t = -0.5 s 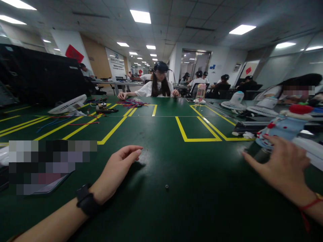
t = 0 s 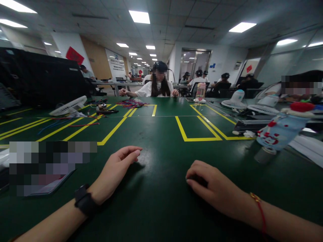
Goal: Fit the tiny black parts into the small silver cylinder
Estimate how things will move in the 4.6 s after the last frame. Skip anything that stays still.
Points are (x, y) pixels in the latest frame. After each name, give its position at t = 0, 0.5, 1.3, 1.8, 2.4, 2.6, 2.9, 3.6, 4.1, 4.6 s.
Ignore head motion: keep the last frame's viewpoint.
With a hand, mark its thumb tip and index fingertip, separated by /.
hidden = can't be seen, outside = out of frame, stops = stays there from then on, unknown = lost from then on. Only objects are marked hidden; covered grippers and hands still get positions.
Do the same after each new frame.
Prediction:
small silver cylinder: (264, 155) (264, 155) (264, 155) (226, 153) (175, 180) (176, 179) (180, 178) (265, 158) stops
tiny black ring part: hidden hidden hidden hidden hidden (171, 168) (170, 173) (167, 184) stops
left hand: (140, 150)/(142, 149) (141, 151)/(143, 150) (141, 151)/(143, 150) (141, 151)/(143, 151) (173, 172)/(177, 172) (170, 168)/(173, 171) (168, 185)/(171, 184) (146, 155)/(148, 153) (146, 155)/(148, 155) (147, 155)/(148, 158)
right hand: (190, 181)/(188, 181) (269, 147)/(271, 147) (270, 151)/(275, 148) (231, 161)/(232, 146) (175, 195)/(179, 173) (179, 192)/(179, 173) (181, 197)/(176, 170) (248, 159)/(263, 142) (191, 177)/(190, 177) (269, 150)/(272, 150)

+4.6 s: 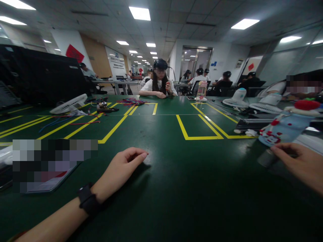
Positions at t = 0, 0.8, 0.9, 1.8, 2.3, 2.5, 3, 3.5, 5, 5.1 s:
small silver cylinder: (266, 158) (266, 158) (266, 158) (178, 180) (185, 177) (226, 154) (276, 156) (276, 156) hidden (238, 152)
left hand: (148, 153)/(150, 156) (148, 153)/(149, 158) (148, 154)/(149, 158) (178, 177)/(183, 175) (168, 187)/(173, 178) (149, 157)/(153, 151) (145, 150)/(146, 148) (144, 150)/(145, 149) (144, 151)/(146, 151) (145, 151)/(146, 151)
right hand: (272, 149)/(274, 150) (278, 151)/(279, 153) (278, 150)/(279, 152) (178, 198)/(179, 162) (187, 190)/(181, 167) (224, 158)/(224, 145) (229, 163)/(227, 146) (209, 158)/(202, 156) unknown

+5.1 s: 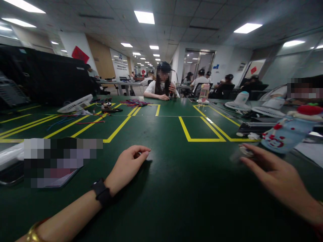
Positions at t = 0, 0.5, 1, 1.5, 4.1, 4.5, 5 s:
small silver cylinder: (241, 154) (181, 174) (191, 175) (262, 153) (275, 162) (184, 177) (184, 178)
tiny black ring part: hidden (178, 171) (176, 177) (174, 183) hidden hidden (178, 164)
left hand: (150, 151)/(150, 151) (164, 159)/(166, 154) (172, 179)/(176, 178) (148, 158)/(148, 144) (144, 156)/(142, 145) (146, 155)/(144, 144) (177, 167)/(181, 167)
right hand: (245, 162)/(244, 147) (183, 189)/(180, 157) (191, 188)/(186, 167) (254, 156)/(263, 147) (272, 156)/(275, 150) (188, 189)/(178, 168) (185, 192)/(180, 164)

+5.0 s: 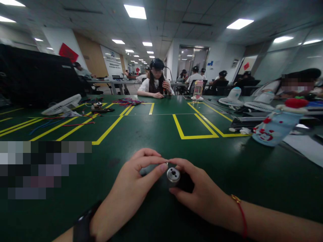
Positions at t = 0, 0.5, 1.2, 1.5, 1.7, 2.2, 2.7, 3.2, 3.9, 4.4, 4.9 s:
small silver cylinder: (173, 177) (190, 168) (259, 154) (259, 154) (259, 154) (259, 154) (259, 154) (259, 154) (172, 176) (174, 177) (176, 178)
tiny black ring part: (167, 163) (166, 183) (166, 183) hidden hidden hidden hidden hidden (173, 172) (170, 177) (166, 182)
left hand: (166, 167)/(170, 166) (153, 170)/(157, 156) (135, 148)/(135, 143) (134, 148)/(136, 144) (135, 148)/(136, 144) (136, 148)/(137, 145) (136, 149)/(137, 145) (136, 149)/(137, 146) (143, 154)/(146, 149) (171, 170)/(177, 170) (165, 185)/(169, 178)
right hand: (175, 192)/(170, 163) (194, 172)/(188, 153) (185, 184)/(178, 169) (194, 160)/(195, 159) (239, 140)/(241, 136) (260, 145)/(270, 145) (260, 147)/(265, 146) (257, 147)/(270, 145) (174, 191)/(168, 161) (173, 192)/(169, 164) (178, 192)/(172, 164)

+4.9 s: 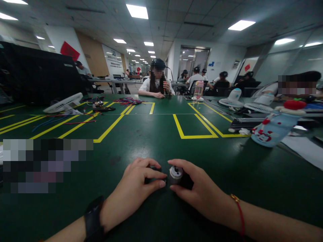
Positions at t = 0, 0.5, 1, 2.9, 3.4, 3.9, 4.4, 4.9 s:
small silver cylinder: (175, 175) (261, 154) (264, 156) hidden (172, 174) (175, 174) (198, 159) (266, 157)
tiny black ring part: (166, 180) (164, 181) hidden hidden (172, 170) (165, 162) (164, 181) (164, 181)
left hand: (165, 182)/(168, 176) (140, 149)/(141, 146) (139, 149)/(140, 146) (141, 151)/(142, 147) (143, 152)/(144, 148) (164, 163)/(167, 164) (153, 165)/(157, 161) (138, 149)/(140, 147)
right hand: (177, 189)/(172, 162) (251, 152)/(261, 146) (174, 185)/(166, 177) unknown

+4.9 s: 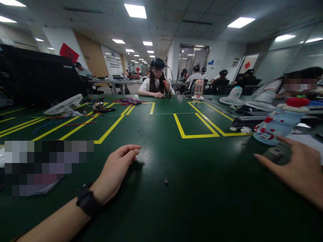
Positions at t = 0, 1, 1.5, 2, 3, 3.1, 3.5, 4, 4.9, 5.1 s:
small silver cylinder: (273, 155) (273, 155) (273, 155) (273, 155) (173, 172) (174, 172) (175, 173) (258, 151) (259, 154) (259, 154)
left hand: (140, 150)/(142, 147) (140, 152)/(141, 150) (140, 152)/(142, 149) (140, 152)/(142, 150) (173, 165)/(177, 164) (172, 162)/(176, 164) (166, 179)/(170, 174) (142, 147)/(144, 150) stops
right hand: (258, 157)/(272, 139) (279, 148)/(282, 150) unknown

